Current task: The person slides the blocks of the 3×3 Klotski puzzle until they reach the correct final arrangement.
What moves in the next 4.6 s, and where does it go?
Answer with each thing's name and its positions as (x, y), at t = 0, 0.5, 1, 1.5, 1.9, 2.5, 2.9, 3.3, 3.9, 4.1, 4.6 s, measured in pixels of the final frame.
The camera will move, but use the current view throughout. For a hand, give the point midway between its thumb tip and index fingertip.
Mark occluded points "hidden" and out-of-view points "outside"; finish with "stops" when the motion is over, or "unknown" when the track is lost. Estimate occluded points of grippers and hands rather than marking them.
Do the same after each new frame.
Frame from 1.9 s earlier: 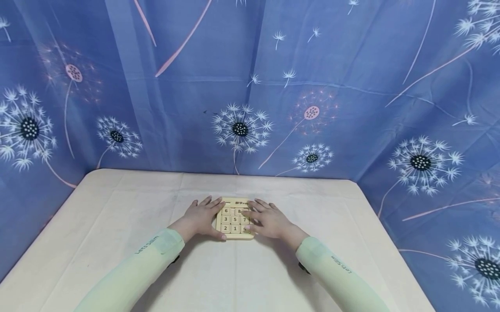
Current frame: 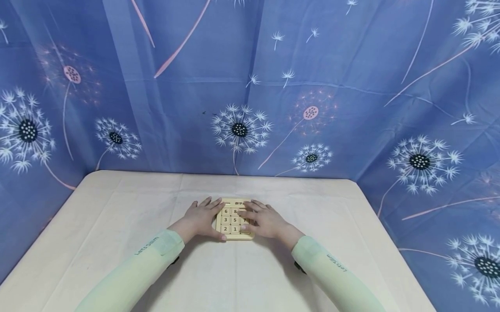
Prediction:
right hand: (242, 220) (243, 218) (249, 222) (250, 229) stops

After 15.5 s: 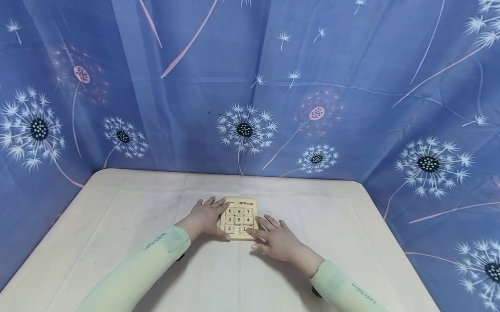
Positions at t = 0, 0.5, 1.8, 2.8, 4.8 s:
right hand: (252, 238) (253, 238) (257, 238) (252, 235) (236, 237)

